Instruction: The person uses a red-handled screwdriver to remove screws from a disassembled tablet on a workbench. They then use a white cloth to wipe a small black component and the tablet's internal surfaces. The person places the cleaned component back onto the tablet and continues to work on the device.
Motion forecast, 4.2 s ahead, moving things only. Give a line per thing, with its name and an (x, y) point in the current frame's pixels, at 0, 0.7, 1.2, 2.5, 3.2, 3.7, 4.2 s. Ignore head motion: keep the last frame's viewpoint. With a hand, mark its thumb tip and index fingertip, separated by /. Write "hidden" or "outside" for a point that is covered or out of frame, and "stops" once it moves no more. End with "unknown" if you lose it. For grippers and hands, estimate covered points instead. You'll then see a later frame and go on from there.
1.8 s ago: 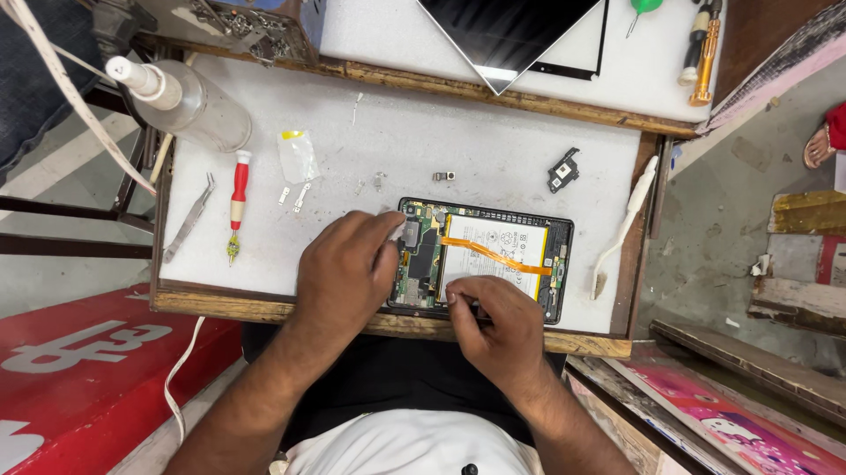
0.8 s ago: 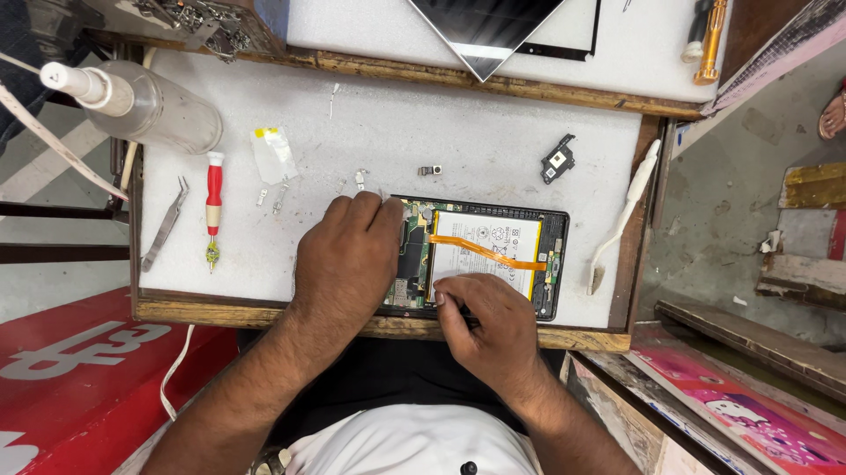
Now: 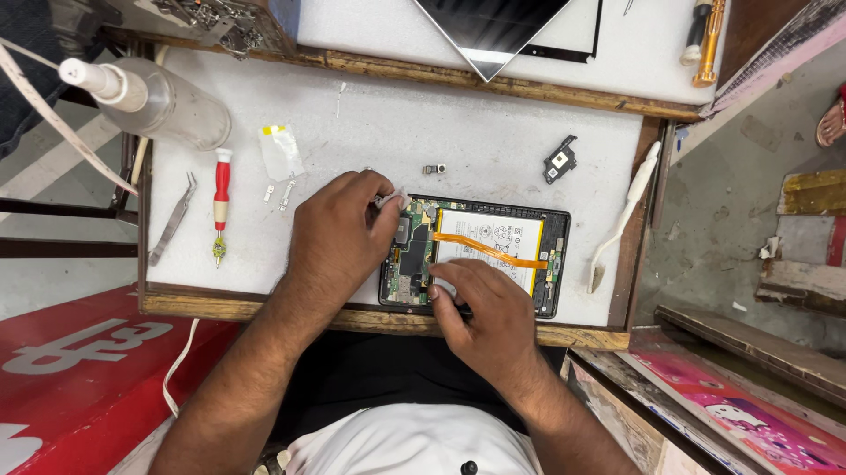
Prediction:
red-handled screwdriver: (221, 201) (221, 201) (206, 219) (374, 205) (379, 204) (383, 204) (301, 215)
small off-white cloth patch: (394, 201) (406, 202) (405, 181) (413, 187) (419, 190) (416, 191) (397, 178)
left hand: (399, 204)/(388, 197) (297, 205)/(271, 162) (237, 222)/(221, 208) (399, 208)/(383, 177) (402, 210)/(393, 180) (404, 206)/(396, 168) (339, 221)/(314, 155)
right hand: (437, 287)/(436, 269) (419, 212)/(416, 197) (418, 185)/(421, 178) (416, 199)/(421, 188) stops

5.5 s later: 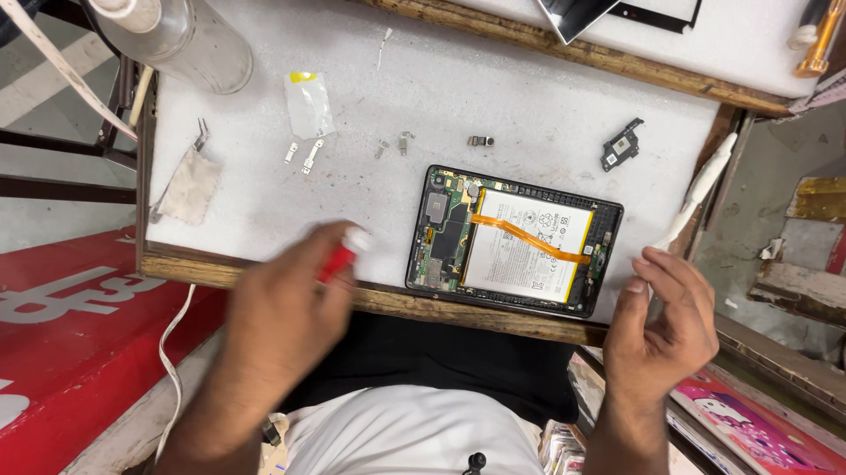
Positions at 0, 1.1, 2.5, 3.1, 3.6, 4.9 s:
red-handled screwdriver: (337, 261) (338, 226) (233, 159) (455, 178) (456, 182) hidden
left hand: (343, 261)/(337, 223) (336, 236)/(341, 208) (255, 182)/(160, 116) (479, 192)/(472, 147) (479, 192)/(476, 158) (493, 206)/(518, 166)
right hand: (639, 275)/(636, 269) (602, 301)/(601, 292) (646, 271)/(665, 251) (452, 268)/(463, 233) (451, 269)/(460, 236) (457, 262)/(465, 228)

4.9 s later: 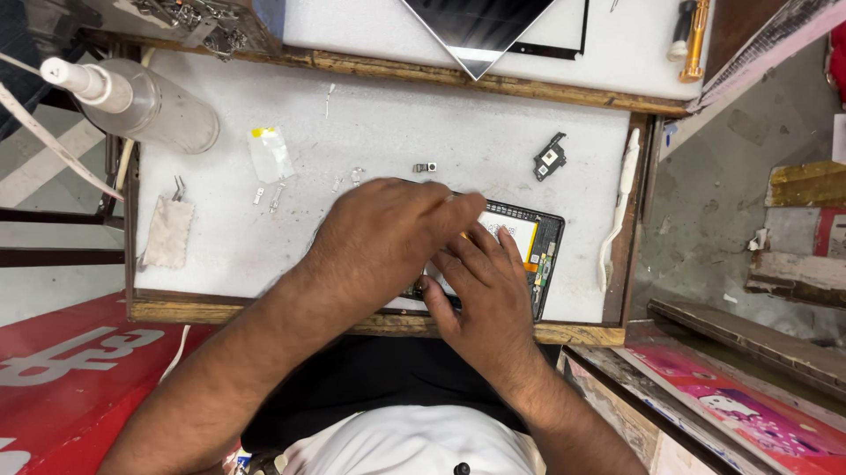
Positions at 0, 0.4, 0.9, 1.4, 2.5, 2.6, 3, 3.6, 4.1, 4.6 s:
red-handled screwdriver: hidden hidden hidden hidden (331, 201) (287, 210) (274, 233) (298, 213) (397, 181) hidden
opened tablet: (481, 253) (473, 255) (471, 255) (472, 253) (465, 246) (464, 245) (460, 250) (460, 250) (466, 250) (467, 252)
left hand: (447, 224)/(460, 185) (447, 208)/(449, 164) (448, 205)/(446, 165) (444, 212)/(451, 172) (369, 204)/(323, 170) (328, 206)/(271, 175) (311, 226)/(248, 203) (341, 212)/(285, 177) (425, 194)/(408, 142) (432, 194)/(450, 153)
right hand: (427, 281)/(430, 248) (426, 279)/(428, 248) (425, 281)/(427, 248) (427, 282)/(427, 249) (434, 267)/(434, 235) (425, 264)/(424, 237) (348, 241)/(347, 220) (461, 227)/(459, 213) (452, 251)/(450, 230) (447, 253)/(447, 232)

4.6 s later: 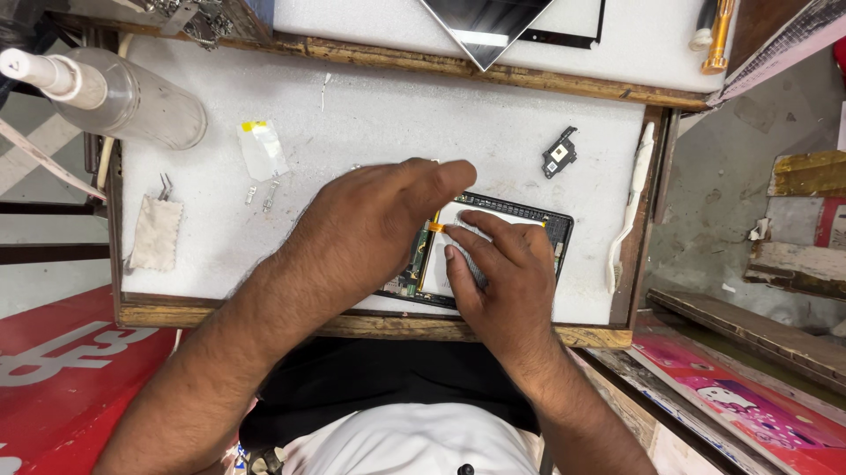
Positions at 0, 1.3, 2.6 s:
left hand: (435, 189)/(454, 148) (429, 191)/(450, 149) (293, 214)/(228, 152)
right hand: (449, 250)/(449, 228) (453, 245)/(451, 223) (446, 220)/(449, 196)

